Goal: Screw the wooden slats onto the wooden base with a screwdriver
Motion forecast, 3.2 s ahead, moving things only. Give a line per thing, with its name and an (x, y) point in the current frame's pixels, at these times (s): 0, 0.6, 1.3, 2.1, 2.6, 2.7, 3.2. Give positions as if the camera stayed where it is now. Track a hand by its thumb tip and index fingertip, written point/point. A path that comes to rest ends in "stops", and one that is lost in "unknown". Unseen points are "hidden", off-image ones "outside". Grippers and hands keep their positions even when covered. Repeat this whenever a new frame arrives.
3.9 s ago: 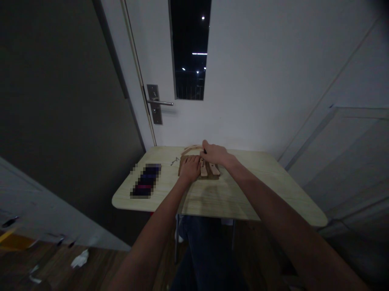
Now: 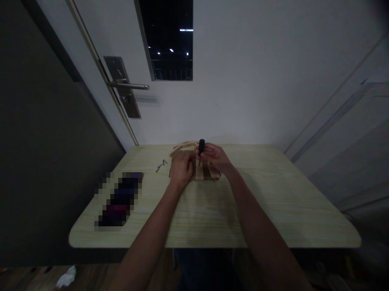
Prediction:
right hand: (198, 156)/(197, 149) (198, 156)/(199, 137) (198, 152)/(198, 139) (203, 147)/(199, 139) (198, 150)/(199, 141) (200, 149)/(198, 140) (198, 152)/(198, 142)

